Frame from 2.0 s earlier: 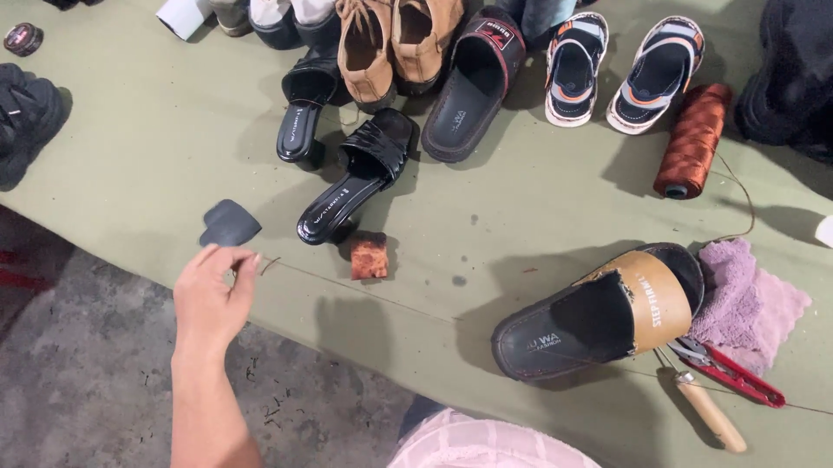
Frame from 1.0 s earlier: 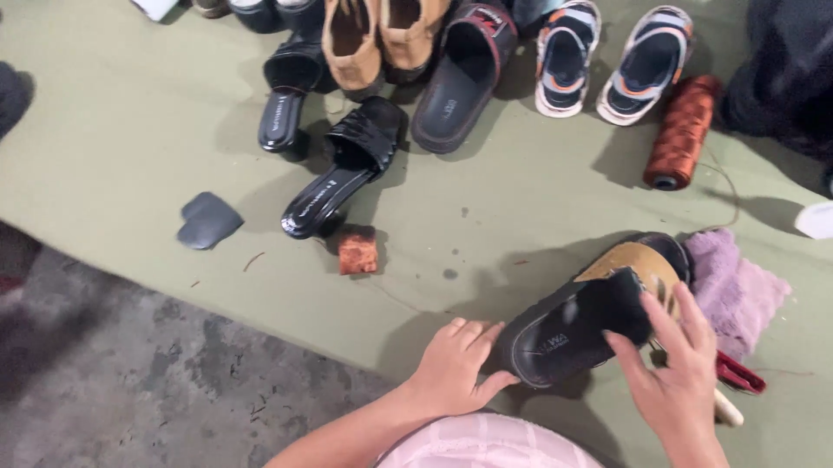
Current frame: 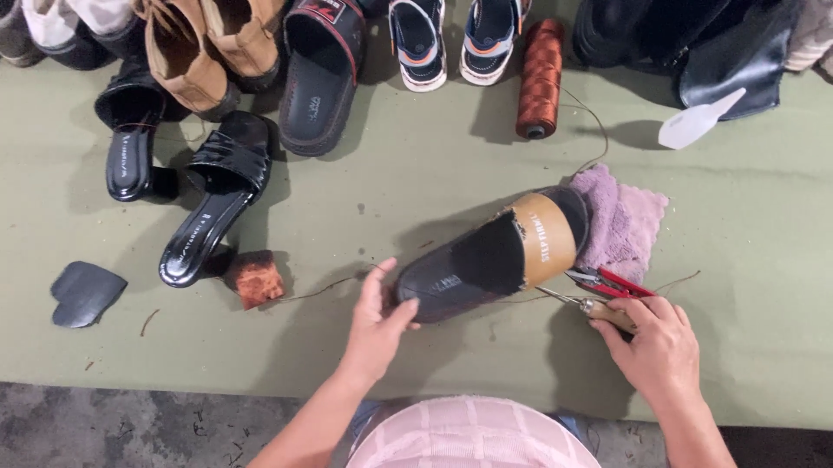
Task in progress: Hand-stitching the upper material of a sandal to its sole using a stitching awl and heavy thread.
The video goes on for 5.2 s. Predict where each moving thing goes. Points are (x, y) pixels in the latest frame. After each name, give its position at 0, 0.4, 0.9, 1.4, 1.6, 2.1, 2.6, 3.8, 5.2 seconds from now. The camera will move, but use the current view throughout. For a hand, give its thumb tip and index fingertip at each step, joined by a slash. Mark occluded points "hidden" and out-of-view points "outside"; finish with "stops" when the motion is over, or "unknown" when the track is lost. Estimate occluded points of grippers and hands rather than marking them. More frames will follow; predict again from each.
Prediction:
black slide sandal with tan strap: (492, 257) (459, 219) (505, 258) (504, 257) (503, 255) (503, 254) (506, 253) (490, 230) (484, 242)
wooden-handled stitching awl: (604, 312) (613, 353) (507, 342) (451, 309) (448, 305) (440, 306) (434, 301) (406, 313) (413, 320)
length of brown thread: (332, 286) (332, 286) (332, 286) (332, 286) (332, 286) (332, 286) (332, 286) (332, 286) (311, 270)
left hand: (413, 302)/(395, 261) (378, 291)/(360, 257) (424, 308)/(412, 282) (415, 308)/(413, 284) (416, 308)/(412, 284) (417, 306)/(410, 295) (414, 304)/(412, 295) (414, 314)/(409, 305) (402, 288)/(401, 295)
right hand: (599, 324)/(612, 306) (617, 364)/(615, 352) (524, 360)/(511, 334) (478, 335)/(471, 306) (479, 333)/(468, 308) (476, 337)/(459, 305) (477, 345)/(453, 307) (451, 333)/(431, 301) (462, 342)/(445, 314)

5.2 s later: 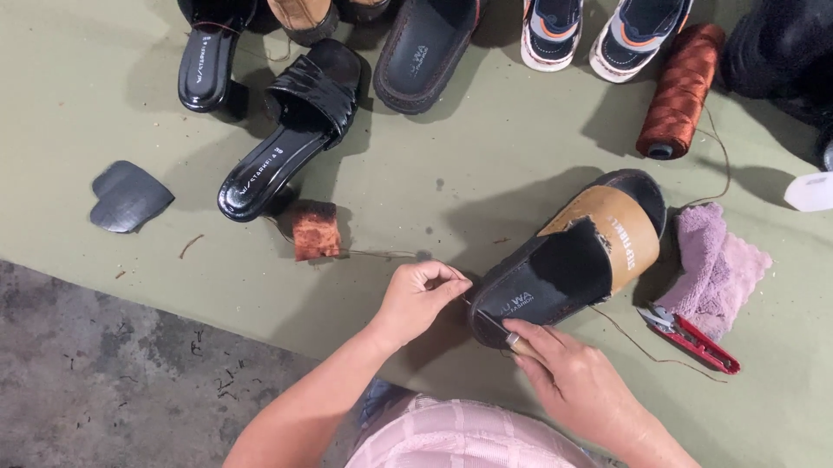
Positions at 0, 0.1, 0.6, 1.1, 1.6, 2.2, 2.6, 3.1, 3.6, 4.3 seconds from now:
black slide sandal with tan strap: (570, 259) (570, 258) (570, 255) (578, 263) (572, 310) (568, 374) (560, 378) (565, 316) stops
wooden-handled stitching awl: (521, 344) (520, 345) (521, 344) (517, 350) (546, 420) (543, 457) (543, 459) (575, 452) (559, 420) (544, 417)
length of brown thread: (416, 256) (416, 256) (421, 261) (448, 331) (448, 331) (448, 331) (436, 377) (449, 381) (661, 443) (661, 441)
left hand: (468, 284)/(465, 291) (467, 283)/(465, 290) (461, 285)/(461, 291) (420, 296)/(414, 253) (536, 419)/(537, 317) (489, 435)/(505, 372) (475, 424)/(486, 364) (485, 384)/(481, 328) (499, 376)/(480, 371) (486, 362)/(478, 360)
right hand: (521, 359)/(509, 324) (520, 359)/(508, 325) (522, 362)/(510, 324) (519, 361)/(506, 332) (543, 440)/(526, 402) outside/(517, 437) outside/(538, 446) outside/(556, 429) (558, 442)/(544, 394) (543, 438)/(532, 389)

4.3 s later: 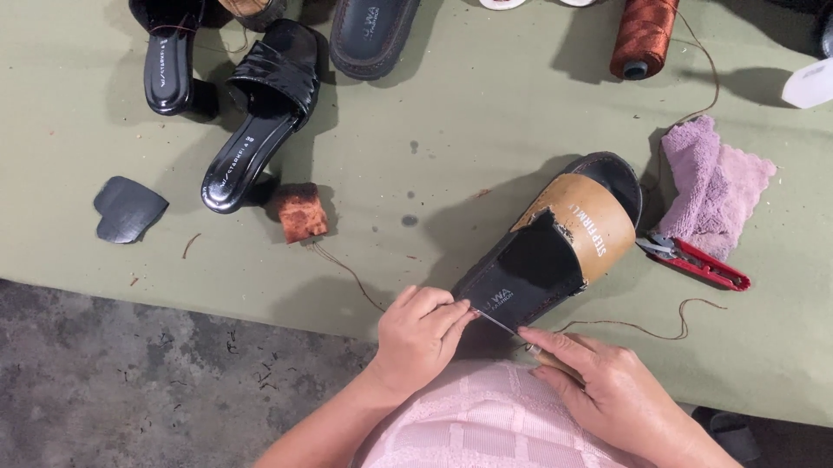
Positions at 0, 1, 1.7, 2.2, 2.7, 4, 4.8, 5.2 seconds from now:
wooden-handled stitching awl: (538, 352) (529, 349) (534, 344) (525, 339) (548, 360) (665, 333) (675, 329) (675, 329)
length of brown thread: (579, 324) (581, 327) (587, 326) (596, 328) (587, 328) (476, 297) (565, 337) (363, 293)
left hand: (474, 307)/(465, 307) (467, 312)/(464, 312) (462, 309)/(461, 309) (461, 313)/(461, 317) (448, 318)/(475, 330) (425, 272)/(419, 282) (410, 293)/(411, 288) (453, 329)/(465, 299)
right hand: (539, 372)/(523, 328) (527, 367)/(515, 325) (533, 360)/(521, 319) (521, 351)/(509, 317) (546, 376)/(528, 339) (666, 349)/(655, 310) (758, 392)/(752, 375) (537, 342)/(535, 314)

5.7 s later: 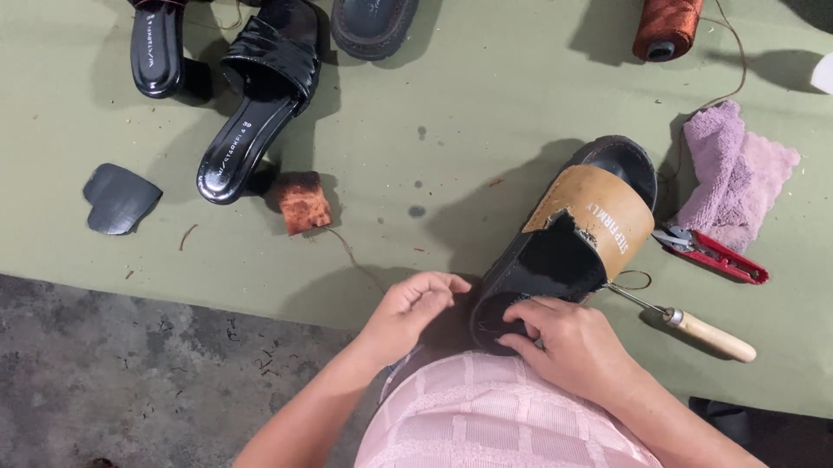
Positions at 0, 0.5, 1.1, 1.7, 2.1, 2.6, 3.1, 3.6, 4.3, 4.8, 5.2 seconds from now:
wooden-handled stitching awl: (690, 325) (690, 325) (690, 325) (690, 325) (685, 323) (631, 365) (562, 344) (606, 356) (549, 339) (536, 336) (525, 337)
length of brown thread: (371, 276) (394, 267) (410, 201) (409, 202) (409, 202) (375, 208) stops
left hand: (448, 297)/(452, 307) (361, 210)/(362, 222) (467, 304)/(466, 316) (459, 279)/(454, 291) (437, 282)/(442, 287) (397, 269)/(345, 231) (477, 332)/(470, 280) (475, 334)/(474, 280) (472, 330)/(480, 278) (470, 329)/(480, 279) (470, 322)/(476, 282)
right hand: (504, 338)/(508, 322) (508, 327)/(521, 331) (525, 355)/(525, 354) (531, 339)/(533, 350) (650, 320)/(663, 308) (642, 384)/(623, 352) (573, 366)/(564, 326) (619, 383)/(602, 346) (551, 351)/(538, 316) (541, 345)/(525, 314) (520, 344)/(511, 311)

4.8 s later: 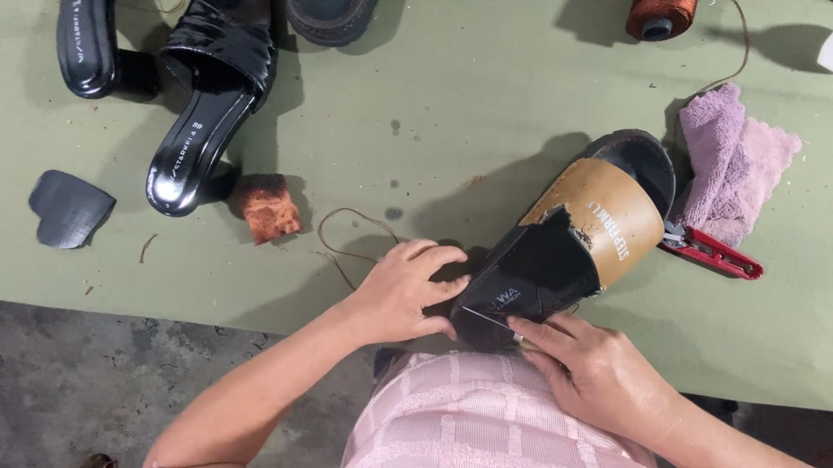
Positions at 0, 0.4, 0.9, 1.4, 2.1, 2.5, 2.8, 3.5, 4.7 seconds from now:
black slide sandal with tan strap: (565, 242) (567, 240) (565, 239) (557, 241) (559, 242) (565, 243) (564, 243) (566, 246) (548, 256)
wooden-handled stitching awl: (526, 341) (512, 338) (505, 346) (509, 349) (509, 345) (521, 342) (523, 340) (537, 361) (563, 387)
length of brown thread: (351, 209) (351, 209) (351, 209) (348, 212) (352, 216) (350, 218) (353, 221) (392, 255) (387, 310)
left hand: (457, 335)/(466, 282) (457, 328)/(462, 286) (462, 336)/(467, 283) (437, 303)/(437, 301) (448, 286)/(448, 291) (440, 296)/(437, 301) (411, 296)/(415, 291) (521, 367)/(516, 312) (481, 342)/(483, 315)
right hand: (531, 353)/(514, 320) (509, 352)/(499, 317) (507, 343)/(492, 322) (517, 357)/(506, 320) (519, 350)/(506, 316) (529, 351)/(518, 314) (534, 348)/(517, 315) (544, 371)/(526, 340) (564, 400)/(551, 363)

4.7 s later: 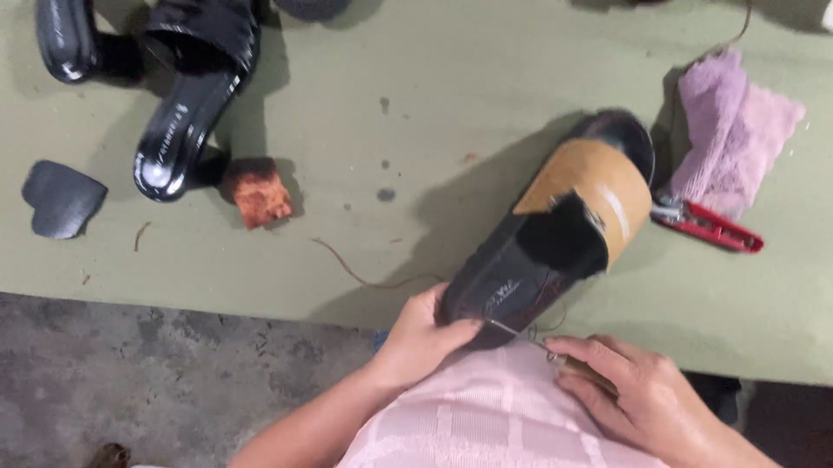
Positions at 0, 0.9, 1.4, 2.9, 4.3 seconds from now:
black slide sandal with tan strap: (549, 231) (576, 238) (580, 235) stops
wooden-handled stitching awl: (562, 361) (562, 344) (564, 330) (747, 245) (716, 240)
length of brown thread: (384, 285) (357, 281) (358, 278) (362, 273) (371, 262)
left hand: (480, 318)/(483, 292) (481, 285)/(472, 288) (487, 283)/(471, 300) (467, 294)/(493, 295) (486, 313)/(499, 305)
right hand: (564, 375)/(551, 338) (564, 365)/(547, 324) (564, 352)/(551, 311) (740, 243)/(766, 221) (552, 329)/(538, 322)

